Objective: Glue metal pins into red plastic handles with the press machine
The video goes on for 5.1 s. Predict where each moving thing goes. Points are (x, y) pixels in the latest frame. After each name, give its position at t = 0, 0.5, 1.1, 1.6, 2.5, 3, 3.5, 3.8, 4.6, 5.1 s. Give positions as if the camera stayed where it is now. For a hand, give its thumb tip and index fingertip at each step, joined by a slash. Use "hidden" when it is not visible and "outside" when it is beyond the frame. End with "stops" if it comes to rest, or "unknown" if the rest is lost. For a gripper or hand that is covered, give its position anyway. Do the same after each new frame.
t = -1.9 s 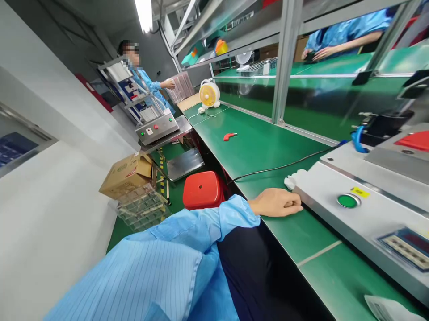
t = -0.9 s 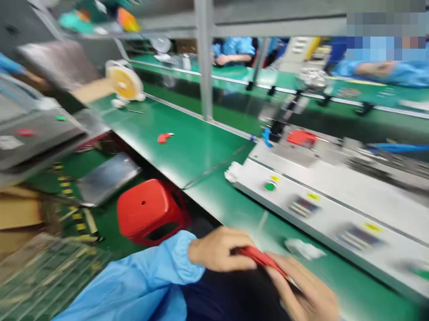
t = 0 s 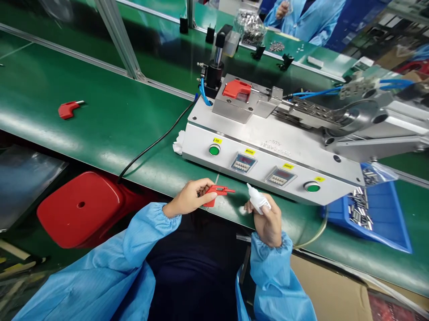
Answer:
white glue bottle: (258, 200) (270, 204) (273, 202) (273, 204) (272, 204) (272, 204) (272, 204) (273, 205) (267, 204) (266, 204)
left hand: (218, 193)/(216, 193) (227, 193)/(222, 194) (224, 192)/(220, 193) stops
right hand: (263, 201)/(253, 198) (265, 203)/(264, 198) (274, 197)/(267, 195) (274, 199)/(265, 199) (272, 199)/(264, 199) (272, 199)/(264, 197) (272, 198)/(265, 198) (273, 200)/(265, 197) (265, 199)/(259, 196) (264, 199)/(258, 196)

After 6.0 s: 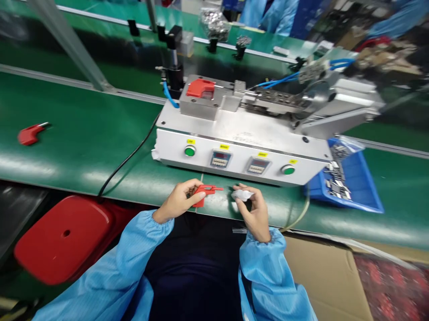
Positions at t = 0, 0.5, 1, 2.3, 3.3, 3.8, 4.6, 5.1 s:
red plastic handle: (204, 192) (203, 199) (204, 197) (208, 191) (208, 190) (204, 190) (156, 154) (215, 80)
red plastic handle with metal pin: (200, 87) (200, 87) (200, 87) (200, 87) (200, 87) (200, 87) (208, 54) (261, 135)
small metal pin: hidden hidden (340, 177) (225, 72) hidden hidden hidden hidden
left hand: (205, 192)/(204, 191) (205, 197)/(204, 195) (209, 197)/(206, 196) (211, 189)/(209, 192) (209, 190)/(207, 192) (206, 186)/(207, 182) (163, 154)/(166, 148) (208, 78)/(209, 82)
right hand: (234, 194)/(237, 188) (327, 201)/(321, 193) (324, 174)/(336, 181) (223, 71)/(229, 74) (242, 108)/(233, 106) (287, 170)/(276, 170) (220, 48)/(214, 50) (274, 132)/(268, 135)

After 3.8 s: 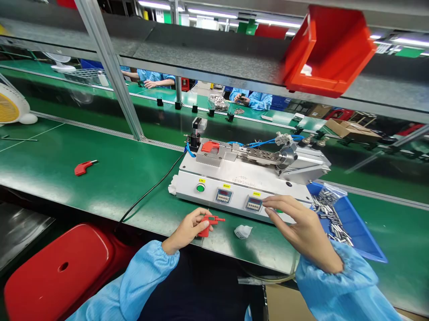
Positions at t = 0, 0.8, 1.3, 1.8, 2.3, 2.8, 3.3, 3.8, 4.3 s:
red plastic handle: (208, 223) (177, 189) (219, 144) (218, 144) (208, 147) stops
red plastic handle with metal pin: (210, 146) (216, 132) (252, 180) (251, 178) (249, 179) (249, 179) (249, 179) (253, 180) (208, 219)
left hand: (211, 219)/(210, 217) (182, 189)/(184, 185) (215, 143)/(215, 145) (214, 145)/(214, 145) (200, 171)/(203, 170) (197, 185)/(195, 187) (198, 187)/(194, 193) (254, 184)/(252, 174) (215, 220)/(218, 211)
right hand: (268, 206)/(262, 207) (223, 131)/(219, 131) (260, 179)/(256, 181) (260, 178)/(255, 177) (291, 202)/(287, 196) (281, 205)/(280, 204) (271, 222)/(278, 213) (260, 232)/(253, 235) (256, 231)/(251, 232)

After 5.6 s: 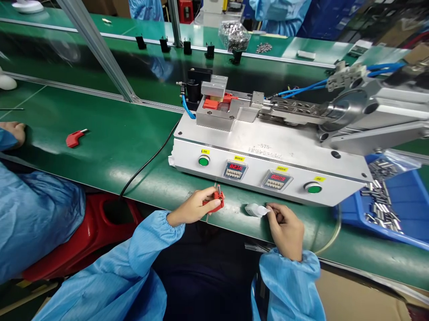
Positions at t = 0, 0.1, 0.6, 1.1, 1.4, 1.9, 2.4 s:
left hand: (224, 199)/(222, 201) (224, 199)/(222, 200) (222, 196)/(225, 200) (217, 191)/(224, 189) (221, 196)/(221, 193) (220, 200)/(220, 201) (218, 191)/(220, 195)

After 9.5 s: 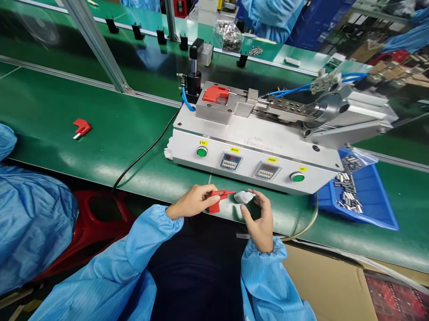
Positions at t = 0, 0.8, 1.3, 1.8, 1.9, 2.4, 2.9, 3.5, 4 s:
white glue bottle: (244, 197) (257, 202) (262, 200) stops
right hand: (241, 202)/(247, 191) (259, 201)/(253, 196) (265, 198)/(256, 192) (264, 197)/(256, 195) stops

